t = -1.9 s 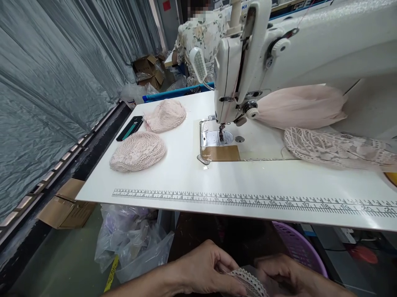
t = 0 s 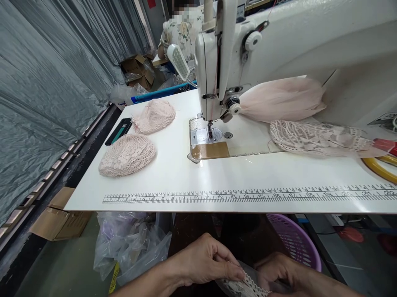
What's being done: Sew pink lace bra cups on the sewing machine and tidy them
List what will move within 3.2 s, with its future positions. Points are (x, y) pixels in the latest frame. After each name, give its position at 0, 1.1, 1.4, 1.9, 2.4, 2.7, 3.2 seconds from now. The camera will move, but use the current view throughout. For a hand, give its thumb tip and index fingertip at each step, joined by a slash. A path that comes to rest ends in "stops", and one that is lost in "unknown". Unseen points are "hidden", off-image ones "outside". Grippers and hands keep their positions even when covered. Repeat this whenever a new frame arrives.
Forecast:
pink lace bra cup: (246, 283) (246, 276) (244, 269) (240, 269) (242, 273) (244, 273) (242, 271)
left hand: (250, 278)/(245, 277) (253, 278)/(245, 276) (255, 290)/(242, 272) (251, 274)/(240, 271) (244, 272)/(238, 272) (245, 273)/(238, 270) (248, 274)/(241, 268)
right hand: outside (257, 296)/(262, 292) (244, 274)/(259, 280) (240, 266)/(256, 275) (239, 256)/(255, 273) (241, 256)/(257, 271) (245, 255)/(248, 260)

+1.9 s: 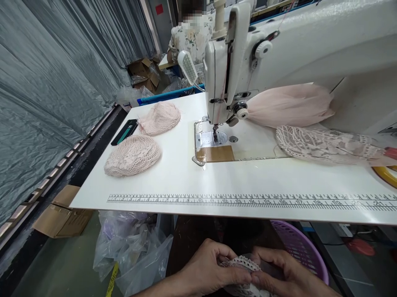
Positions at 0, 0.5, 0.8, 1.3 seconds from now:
right hand: (244, 272)/(261, 283) (244, 262)/(260, 280) (246, 262)/(262, 279) (251, 261)/(253, 267)

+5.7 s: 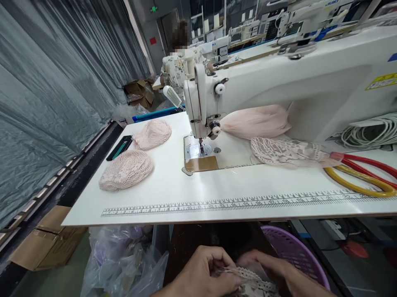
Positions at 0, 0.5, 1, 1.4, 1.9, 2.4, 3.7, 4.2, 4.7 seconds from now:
pink lace bra cup: (249, 283) outside (246, 291) (247, 290) outside outside outside outside (247, 296)
left hand: (240, 281)/(233, 279) outside (242, 278)/(244, 289) (248, 288)/(245, 281) outside/(244, 291) outside/(245, 295) outside/(250, 294) outside (241, 287)/(235, 292)

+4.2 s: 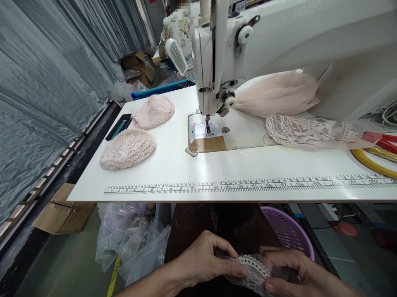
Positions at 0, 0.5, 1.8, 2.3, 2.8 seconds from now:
pink lace bra cup: (251, 272) (246, 268) (244, 270) (230, 259) (174, 182)
left hand: (255, 280)/(242, 268) (241, 260)/(234, 263) (252, 272)/(236, 267) (234, 257)/(224, 253) (198, 160)/(195, 163)
right hand: (258, 282)/(268, 291) (255, 282)/(269, 295) (248, 264)/(255, 269) (234, 250)/(244, 262) (207, 158)/(220, 173)

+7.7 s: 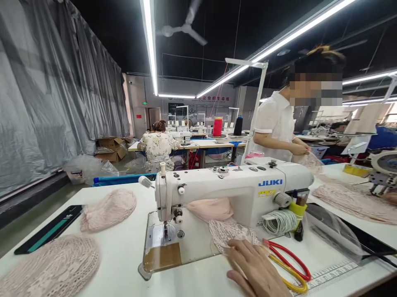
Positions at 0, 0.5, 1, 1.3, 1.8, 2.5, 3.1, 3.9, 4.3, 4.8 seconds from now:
pink lace bra cup: (233, 236) outside outside outside outside hidden hidden hidden hidden hidden

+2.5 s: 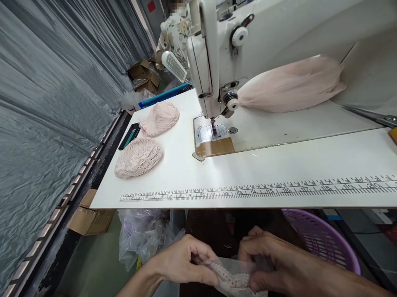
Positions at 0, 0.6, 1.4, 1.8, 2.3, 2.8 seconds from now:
pink lace bra cup: (236, 278) (241, 278) (223, 273) (220, 273) (216, 286) (222, 276)
left hand: (226, 288)/(227, 275) (236, 286)/(232, 282) (214, 288)/(214, 274) (208, 277)/(208, 268) outside/(207, 281) (204, 276)/(207, 269)
right hand: (255, 285)/(250, 284) (254, 272)/(262, 282) (241, 282)/(226, 255) (248, 291)/(262, 296) (235, 288)/(229, 268) (236, 278)/(247, 292)

